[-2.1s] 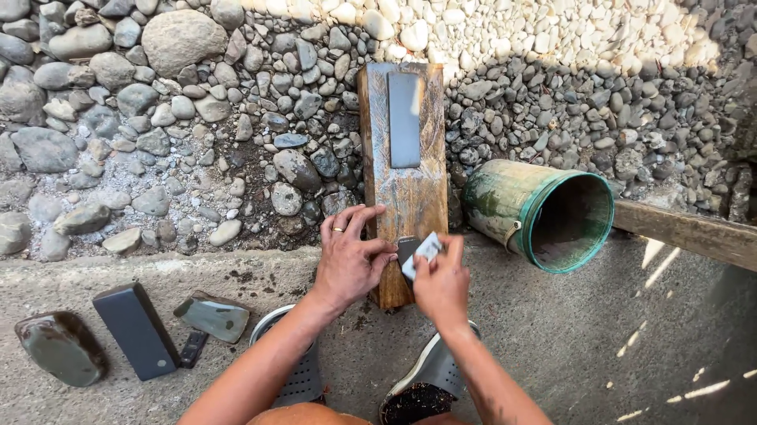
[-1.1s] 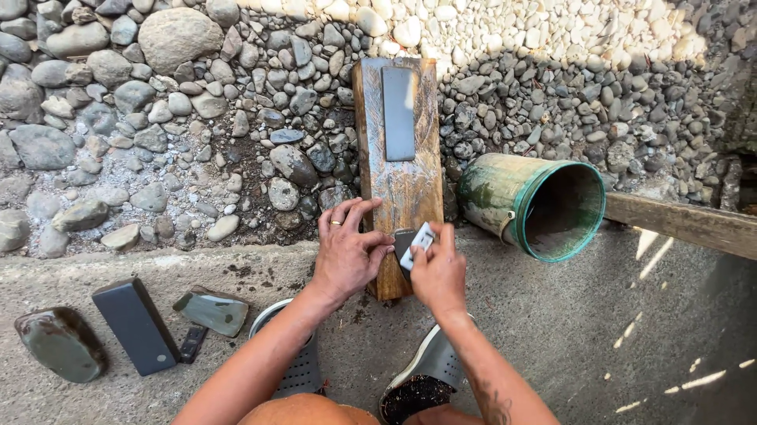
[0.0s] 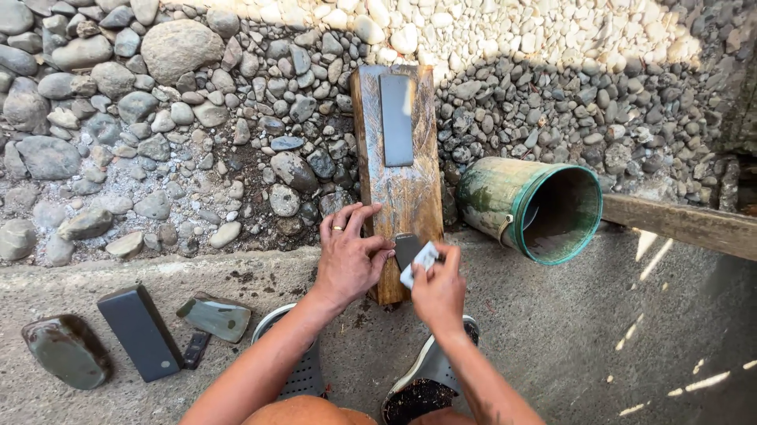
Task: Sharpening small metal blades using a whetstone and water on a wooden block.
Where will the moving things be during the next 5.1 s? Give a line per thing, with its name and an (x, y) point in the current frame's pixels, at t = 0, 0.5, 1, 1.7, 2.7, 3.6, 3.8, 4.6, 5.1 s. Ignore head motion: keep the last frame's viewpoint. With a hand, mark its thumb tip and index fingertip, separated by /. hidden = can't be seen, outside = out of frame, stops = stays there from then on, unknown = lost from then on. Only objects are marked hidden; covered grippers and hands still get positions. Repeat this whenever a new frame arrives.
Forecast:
small metal clipper blade: (420, 264) (418, 256) (423, 244) (416, 263) (417, 251) (419, 254) (417, 274) (420, 266) (423, 241)

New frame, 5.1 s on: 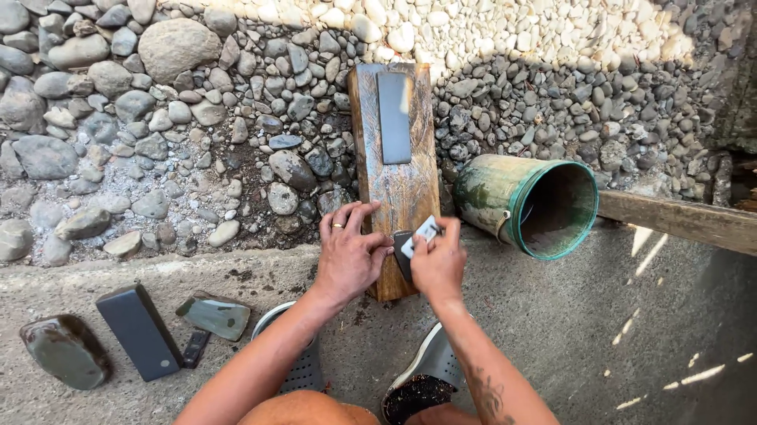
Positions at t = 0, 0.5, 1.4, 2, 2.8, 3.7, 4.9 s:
small metal clipper blade: (421, 237) (418, 270) (418, 247) (418, 242) (408, 275) (418, 239) (409, 269)
right hand: (418, 248)/(436, 232) (416, 260)/(435, 244) (415, 253)/(433, 239) (413, 251)/(433, 236) (409, 265)/(424, 245) (415, 248)/(434, 233) (392, 296)/(414, 266)

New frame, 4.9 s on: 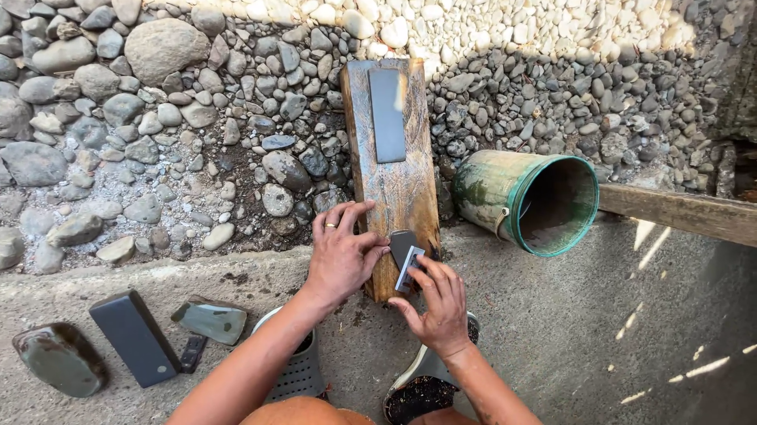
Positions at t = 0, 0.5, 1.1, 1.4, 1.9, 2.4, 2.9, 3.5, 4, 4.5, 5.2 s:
small metal clipper blade: (409, 269) (408, 260) (416, 231) (464, 249) (504, 276) (466, 326) (484, 341) (484, 335) (471, 334) (470, 330) (531, 251)
small dark whetstone: (403, 250) (403, 250) (403, 250) (403, 250) (403, 250) (403, 250) (403, 250) (403, 250) (403, 250) (403, 250) (405, 227)
left hand: (388, 252)/(384, 246) (385, 251)/(382, 245) (386, 254)/(384, 248) (383, 248)/(382, 241) (441, 310)/(432, 256) (497, 373)/(492, 293) (492, 386)/(529, 317) (489, 376)/(533, 315) (467, 370)/(517, 310) (463, 365)/(511, 302) (403, 247)/(411, 182)
right hand: (393, 297)/(414, 266) (394, 278)/(414, 248) (403, 236)/(431, 200) (464, 250)/(462, 239) (513, 293)/(532, 290) (459, 329)/(467, 299) (478, 382)/(441, 330) (476, 360)/(446, 327) (471, 329)/(443, 316) (475, 322)/(442, 311) (525, 257)/(513, 254)

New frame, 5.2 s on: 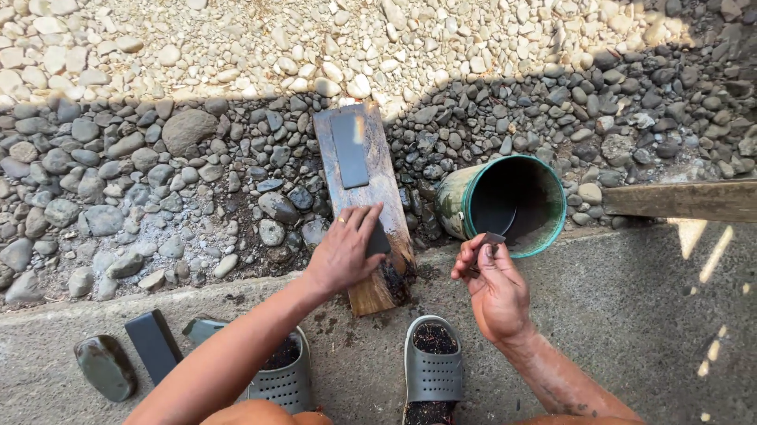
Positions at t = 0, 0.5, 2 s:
small metal clipper blade: (492, 242) (491, 242) (553, 202)
small dark whetstone: (376, 238) (356, 193) hidden
left hand: (382, 259)/(375, 199) (239, 316)/(211, 269) (419, 206)/(412, 206)
right hand: (487, 249)/(474, 248) (491, 243)/(480, 240) (545, 195)/(535, 196)

